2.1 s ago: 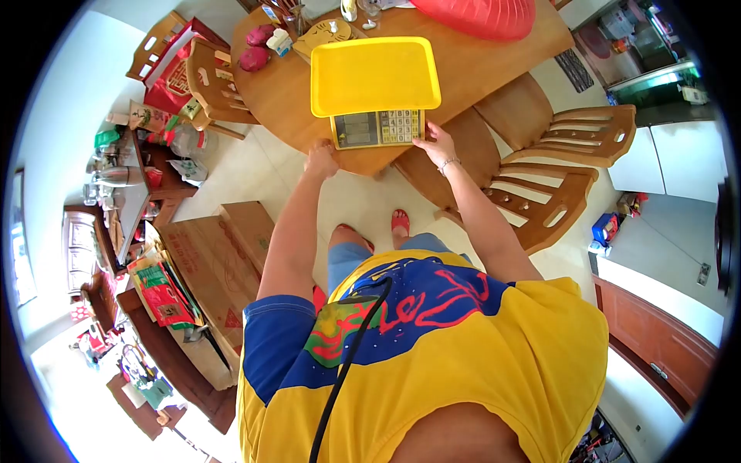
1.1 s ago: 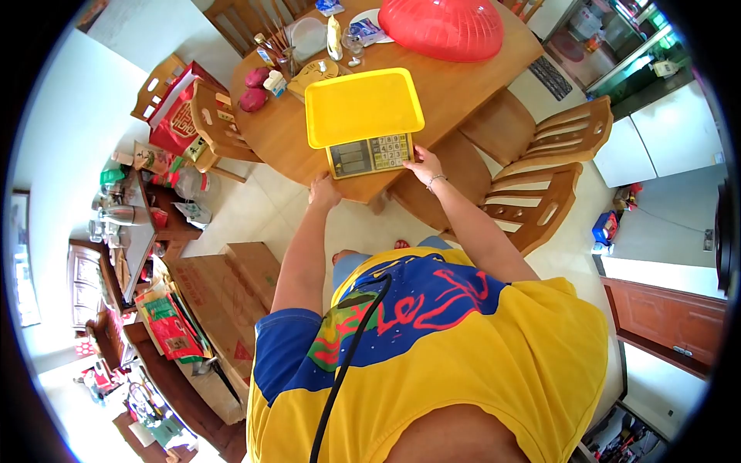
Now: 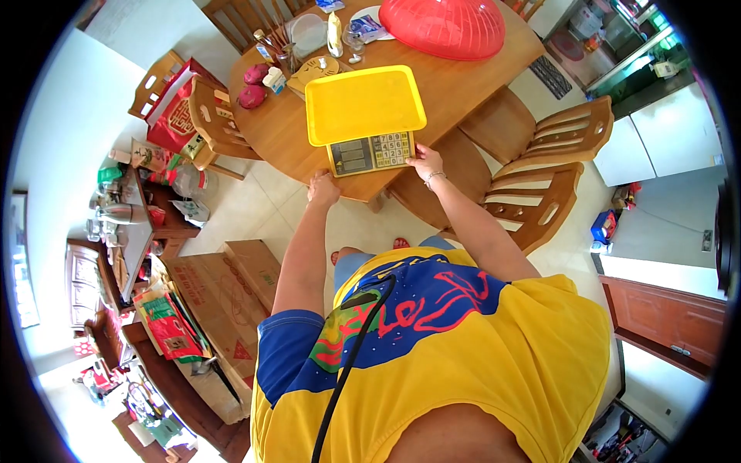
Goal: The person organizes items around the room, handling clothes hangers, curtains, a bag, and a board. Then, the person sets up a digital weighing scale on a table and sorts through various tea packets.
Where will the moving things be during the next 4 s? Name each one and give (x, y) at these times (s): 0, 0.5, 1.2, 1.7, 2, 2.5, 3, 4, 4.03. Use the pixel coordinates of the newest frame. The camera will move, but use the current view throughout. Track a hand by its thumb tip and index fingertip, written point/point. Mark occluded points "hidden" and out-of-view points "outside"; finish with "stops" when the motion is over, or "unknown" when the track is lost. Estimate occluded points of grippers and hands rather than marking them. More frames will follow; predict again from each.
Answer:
left hand: (339, 189)/(332, 174) (339, 188)/(332, 174) (341, 189)/(332, 174) (339, 183)/(330, 174) (335, 170)/(327, 172) (334, 169)/(325, 172) (333, 183)/(327, 187) (230, 305)/(232, 304) (224, 309)/(226, 308)
right hand: (407, 160)/(410, 143) (403, 144)/(414, 155) (403, 137)/(417, 154) (405, 138)/(415, 154) (403, 139)/(417, 155) (405, 144)/(418, 157) (402, 189)/(404, 189) (291, 280)/(294, 280) (283, 282)/(286, 282)

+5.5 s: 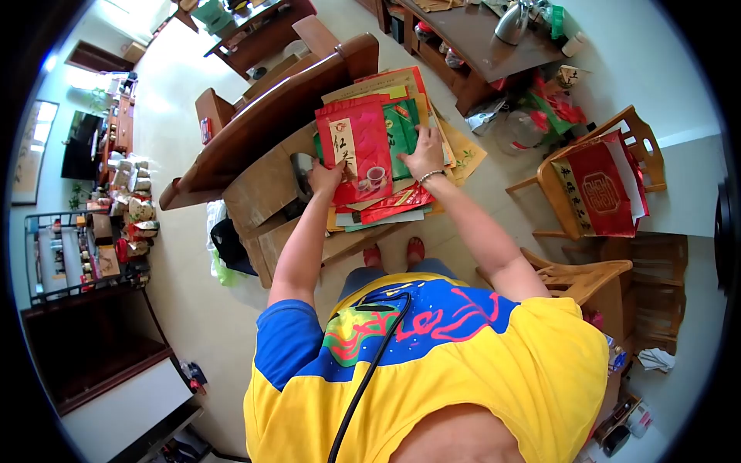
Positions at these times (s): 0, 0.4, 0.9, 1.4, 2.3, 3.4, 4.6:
green tea packet: (398, 137) (399, 132) (454, 114) (391, 155) (382, 152) (394, 150) (393, 149)
stack of colorful tea packets: (376, 150) (376, 150) (376, 150) (376, 150) (382, 157) (393, 157) (401, 155)
left hand: (342, 163)/(316, 159) (342, 164)/(320, 163) (341, 163)/(320, 160) (345, 161)/(330, 161) (349, 153)/(325, 156) (357, 151)/(336, 154) (357, 153)/(357, 159)
right hand: (400, 153)/(419, 127) (411, 142)/(423, 133) (495, 125)/(500, 123) (430, 146)/(435, 143) (437, 129)/(466, 124) (449, 125)/(447, 136) (439, 146)/(435, 146)

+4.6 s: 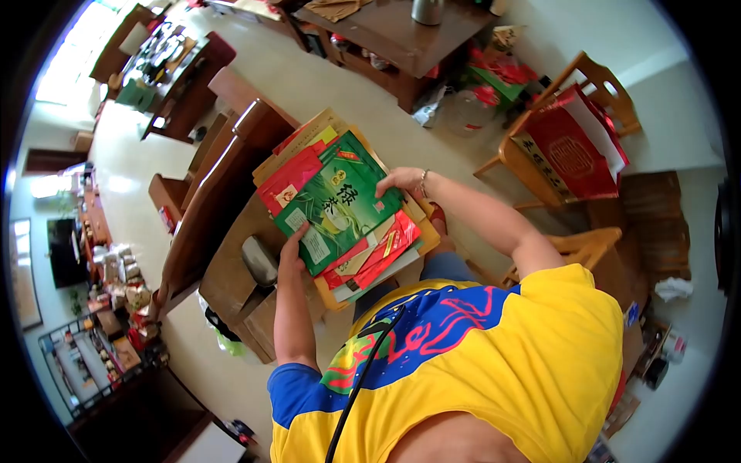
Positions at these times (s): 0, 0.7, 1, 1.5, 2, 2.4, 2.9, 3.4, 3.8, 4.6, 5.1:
green tea packet: (338, 201) (376, 149) (410, 106) (414, 75) (410, 61) (410, 55) (408, 41) (343, 59) (326, 230) (319, 296) (292, 366)
stack of colorful tea packets: (345, 211) (379, 156) (412, 113) (415, 79) (409, 65) (409, 59) stops
left hand: (303, 222)/(308, 222) (345, 180)/(332, 183) (385, 123)/(374, 126) (395, 90)/(388, 95) (395, 71)/(389, 78) (396, 71)/(375, 82) (409, 57)/(404, 62) (356, 78)/(359, 79) (335, 247)/(345, 240) (324, 323)/(323, 319) (287, 386)/(287, 382)
right hand: (377, 196)/(374, 195) (422, 136)/(415, 130) (452, 97)/(444, 91) (446, 67)/(440, 63) (434, 54)/(431, 50) (433, 45)/(436, 37) (429, 32)/(433, 31) (370, 87)/(368, 79) (364, 240)/(352, 234) (303, 271)/(304, 268) (268, 317)/(276, 309)

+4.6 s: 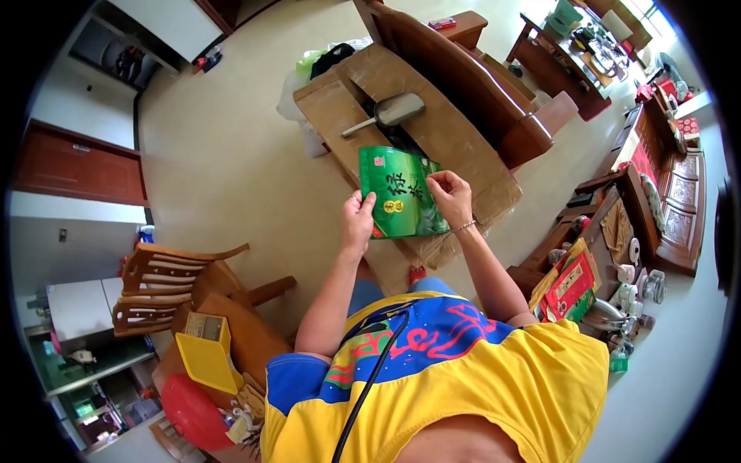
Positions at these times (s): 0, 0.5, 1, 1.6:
green tea packet: (403, 192) (316, 144) (301, 121) (344, 113)
metal scoop: (397, 110) (397, 110) (400, 109) (414, 99)
left hand: (373, 192)/(378, 193) (290, 133)/(295, 133) (278, 106)/(283, 107) (340, 76)/(343, 80)
right hand: (431, 181)/(431, 182) (369, 125)/(373, 134) (370, 124)/(369, 130) (385, 114)/(382, 123)

